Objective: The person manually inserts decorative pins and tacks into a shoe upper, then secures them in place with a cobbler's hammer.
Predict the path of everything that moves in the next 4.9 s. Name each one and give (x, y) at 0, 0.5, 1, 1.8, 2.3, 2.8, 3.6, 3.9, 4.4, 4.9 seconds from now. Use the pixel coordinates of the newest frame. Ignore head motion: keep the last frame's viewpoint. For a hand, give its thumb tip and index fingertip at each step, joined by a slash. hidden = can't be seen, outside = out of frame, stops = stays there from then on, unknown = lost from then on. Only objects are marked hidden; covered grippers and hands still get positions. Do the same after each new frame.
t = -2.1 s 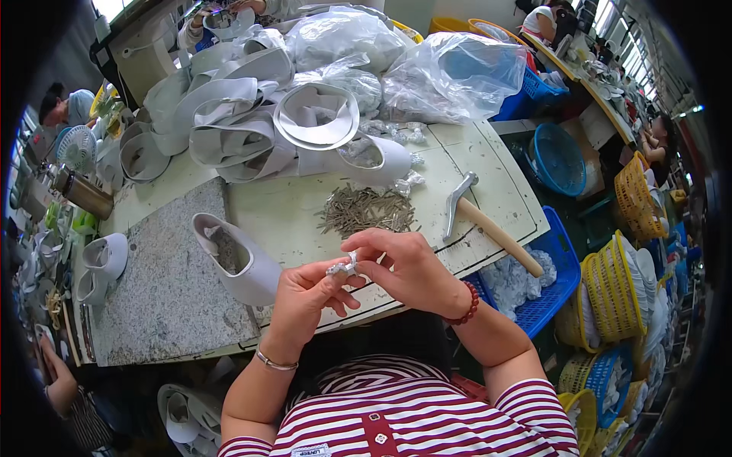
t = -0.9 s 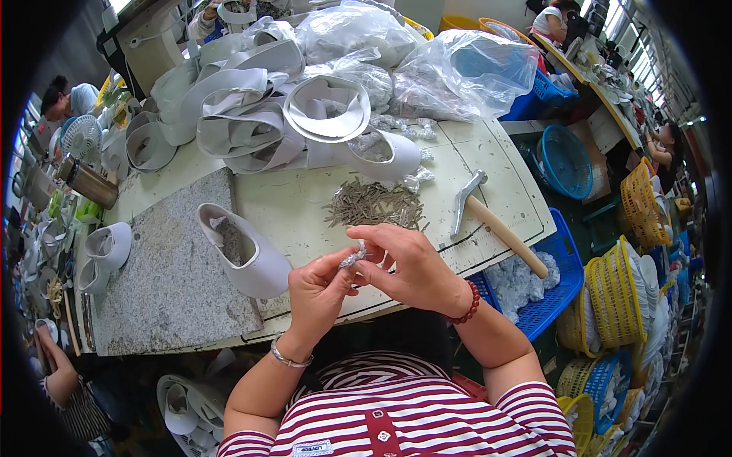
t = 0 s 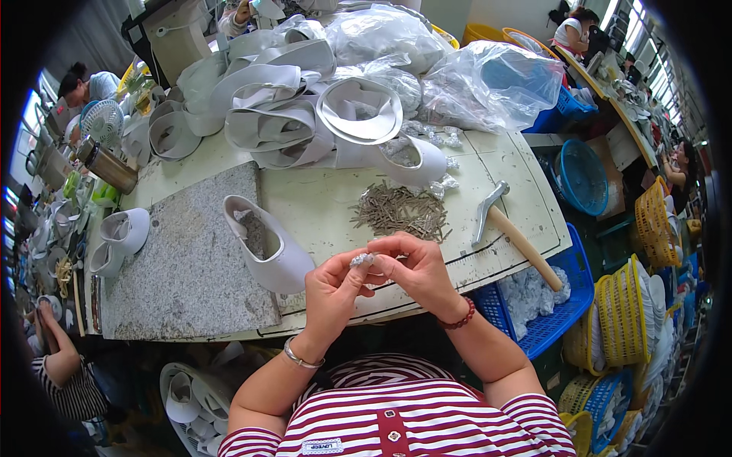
white shoe upper: (268, 244) (268, 244) (281, 242) (305, 266) (316, 269) (320, 269) (322, 264) stops
small silver decorative ornament: (363, 260) (357, 269) (327, 287) (296, 282) (318, 283) (324, 288) (335, 285) (340, 265) (337, 268) (342, 274)
left hand: (364, 263)/(373, 251) (313, 303)/(308, 263) (276, 259)/(271, 215) (273, 261)/(300, 259) (307, 268)/(311, 264) (308, 261)/(291, 225) (320, 275)/(322, 265) (319, 272)/(315, 267) (319, 271)/(313, 267) (309, 267)/(307, 248)
right hand: (375, 263)/(367, 251) (368, 271)/(363, 259) (341, 290)/(336, 277) (313, 285)/(309, 271) (327, 280)/(320, 268) (328, 282)/(332, 267) (331, 261)/(331, 255) (330, 285)/(333, 257) (331, 277)/(330, 256) (335, 276)/(339, 262)

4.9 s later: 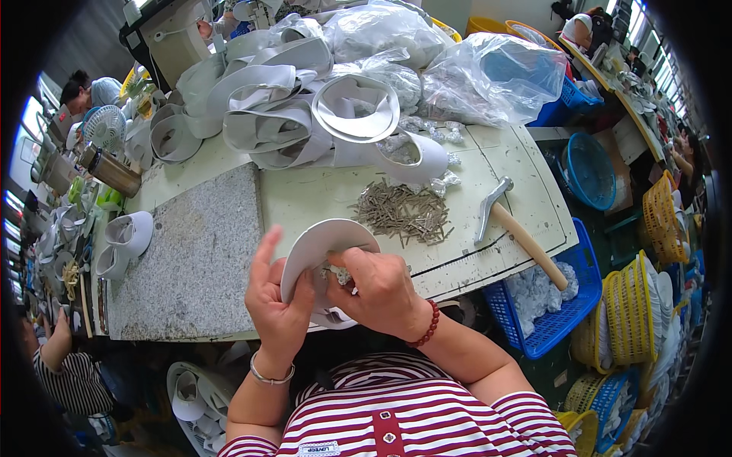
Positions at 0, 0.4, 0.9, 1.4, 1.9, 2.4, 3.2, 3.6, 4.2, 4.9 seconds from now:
white shoe upper: (324, 263) (333, 262) (335, 260) (348, 253) (368, 262) (361, 260) (358, 267) (366, 271) (369, 273) (380, 278)
small silver decorative ornament: (340, 275) (339, 274) (336, 280) (339, 279) (371, 279) (362, 273) (359, 281) (360, 285) (367, 290) (375, 294)
left hand: (305, 268)/(304, 250) (318, 274)/(321, 269) (317, 281)/(319, 268) (318, 295)/(321, 271) (352, 318)/(352, 277) (342, 306)/(342, 265) (332, 275)/(343, 266) (350, 282)/(352, 272) (352, 285)/(352, 272) (361, 291)/(362, 270)
right hand: (333, 277)/(336, 264) (333, 275)/(337, 260) (336, 279)/(337, 265) (335, 277)/(340, 263) (349, 283)/(356, 263) (372, 279)/(358, 245) (373, 287)/(362, 264) (370, 294)/(365, 282) (374, 296)/(380, 297) (383, 297)/(390, 298)

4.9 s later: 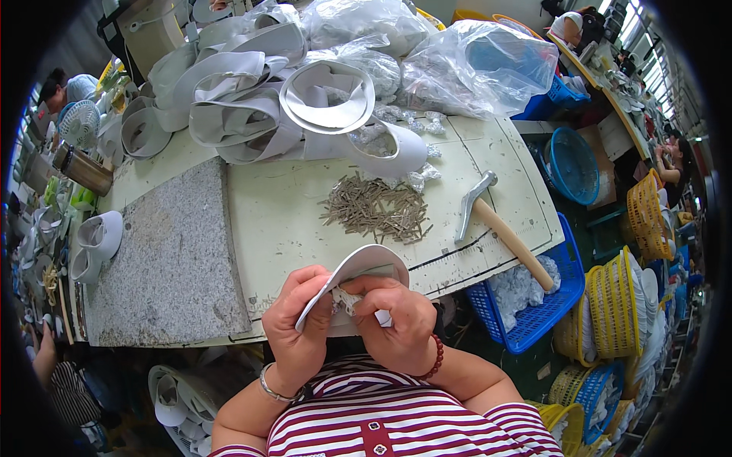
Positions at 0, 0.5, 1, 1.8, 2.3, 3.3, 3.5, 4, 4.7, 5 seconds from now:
white shoe upper: (352, 283) (352, 288) (350, 268) (334, 262) (336, 259) (371, 277) (363, 287) (371, 297) (378, 296) (370, 282)
small silver decorative ornament: (347, 300) (362, 298) (351, 288) (343, 282) (345, 278) (382, 284) (367, 298) (373, 309) (374, 318) (369, 300)
left hand: (331, 298)/(332, 274) (345, 307)/(345, 280) (335, 287)/(331, 274) (318, 278)/(318, 273) (313, 274)/(315, 265) (354, 288)/(360, 272) (353, 298)/(360, 276) (360, 306)/(368, 284) (360, 312)/(373, 283) (355, 299)/(369, 271)
right hand: (356, 303)/(363, 306) (365, 300)/(373, 293) (355, 300)/(368, 299) (343, 287)/(363, 278) (350, 283)/(354, 266) (383, 286)/(391, 277) (383, 297)/(375, 282) (384, 309)/(386, 302) (389, 308)/(386, 310) (389, 297)/(386, 296)

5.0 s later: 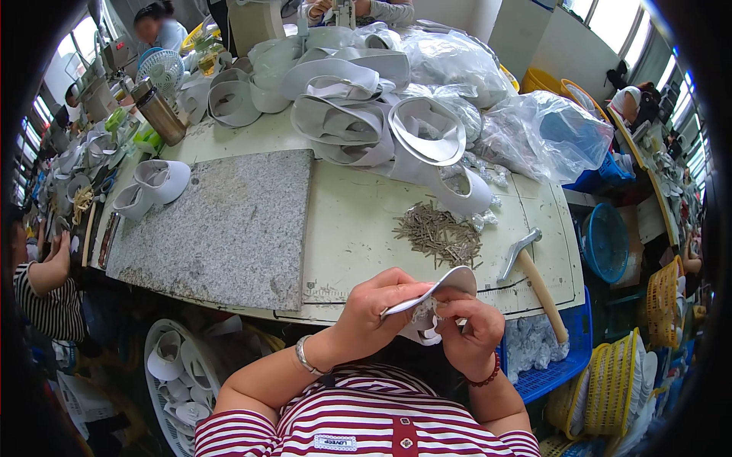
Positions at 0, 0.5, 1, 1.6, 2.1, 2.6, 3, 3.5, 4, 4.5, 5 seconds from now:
white shoe upper: (431, 296) (445, 285) (436, 282) (436, 280) (431, 279) (429, 277) (442, 294) (413, 292) (413, 293) stops
small silver decorative ornament: (424, 312) (450, 287) (443, 283) (443, 282) (440, 278) (440, 276) (429, 288) (411, 308) (406, 309) (411, 308) (414, 312)
left hand: (413, 308)/(436, 286) (428, 301)/(441, 279) (422, 297)/(437, 275) (420, 294)/(433, 268) (418, 292)/(429, 267) (423, 287)/(430, 269) (433, 299)/(441, 282) (398, 302)/(403, 293) (397, 301)/(405, 291) (402, 301)/(407, 293) (402, 305)/(410, 295)
right hand: (440, 313)/(442, 311) (461, 286)/(468, 285) (450, 280)/(463, 279) (457, 281)/(466, 283) (452, 280)/(459, 279) (454, 275)/(457, 269) (456, 298)/(455, 295) (412, 317)/(422, 296) (415, 315)/(419, 308) (412, 315)/(425, 321) (414, 318)/(430, 328)

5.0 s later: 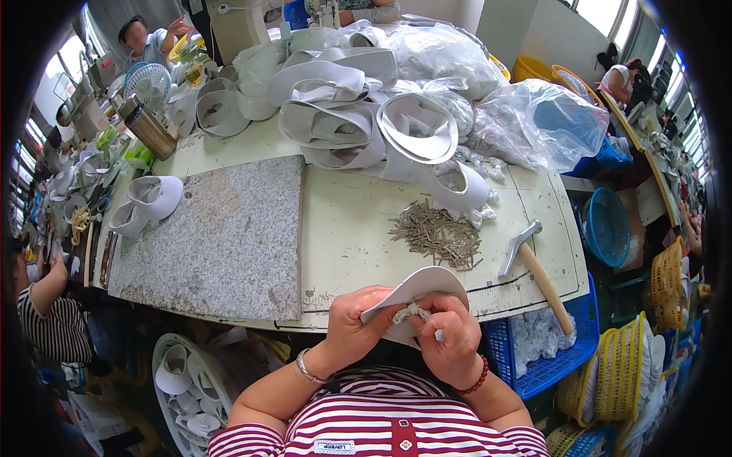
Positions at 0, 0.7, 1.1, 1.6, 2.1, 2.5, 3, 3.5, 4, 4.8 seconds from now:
white shoe upper: (413, 297) (412, 295) (413, 293) (413, 294) (414, 288) (428, 295) (431, 293) (432, 305) (409, 326) (411, 330)
small silver decorative ornament: (412, 312) (410, 311) (415, 308) (416, 303) (423, 300) (433, 293) (433, 293) hidden hidden hidden
left hand: (399, 305)/(406, 295) (397, 306)/(403, 295) (402, 306)/(408, 293) (404, 302)/(413, 285) (409, 301)/(410, 296) (418, 304)/(427, 288) (418, 302)/(424, 286) (419, 311)/(428, 291) (408, 325)/(417, 306) (410, 349)/(412, 323)
right hand: (412, 318)/(429, 328) (407, 319)/(431, 330) (413, 317)/(440, 324) (417, 309)/(435, 314) (421, 309)/(446, 308) (442, 296)/(450, 274) (442, 296)/(460, 254) (440, 299)/(455, 262) (424, 320)/(432, 306) (411, 343)/(420, 327)

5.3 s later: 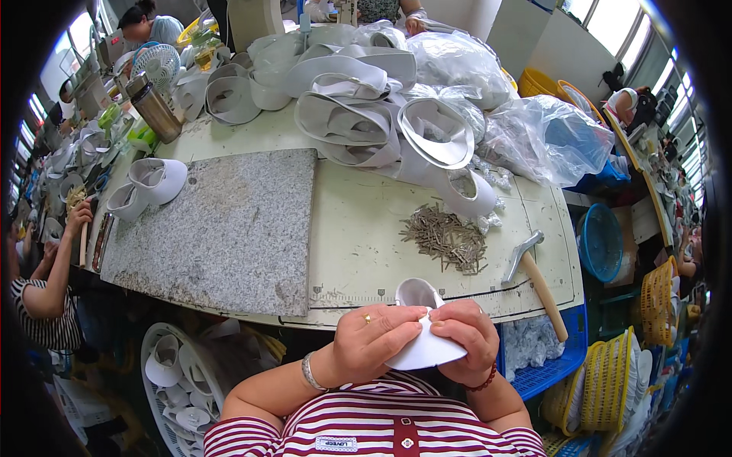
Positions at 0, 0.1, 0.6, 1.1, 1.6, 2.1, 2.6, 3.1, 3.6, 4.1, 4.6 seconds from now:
white shoe upper: (423, 327) (422, 325) (356, 266) (254, 267) (275, 268) (276, 267) (277, 269) (279, 269) (274, 262) stops
cobbler's hammer with wooden handle: (535, 274) (535, 274) (535, 274) (538, 269) (380, 270) (336, 263) (330, 257) (328, 262) (320, 298) (331, 287) (329, 273)
left hand: (413, 340)/(417, 321) (411, 340)/(418, 321) (345, 294)/(338, 282) (271, 318)/(262, 289) (276, 322)/(277, 294) (279, 310)/(277, 295) (280, 312)/(279, 297) (281, 314)/(282, 302) (286, 310)/(278, 297) (284, 313)/(281, 281) (284, 304)/(278, 272)
right hand: (422, 336)/(433, 324) (423, 330)/(433, 320) (501, 284)/(518, 259) (535, 270)/(540, 255) (353, 291)/(340, 273) (314, 279)/(310, 269) (312, 275)/(305, 271) (309, 279)/(302, 271) (291, 305)/(299, 288) (317, 299)/(312, 287) (313, 284)/(315, 273)

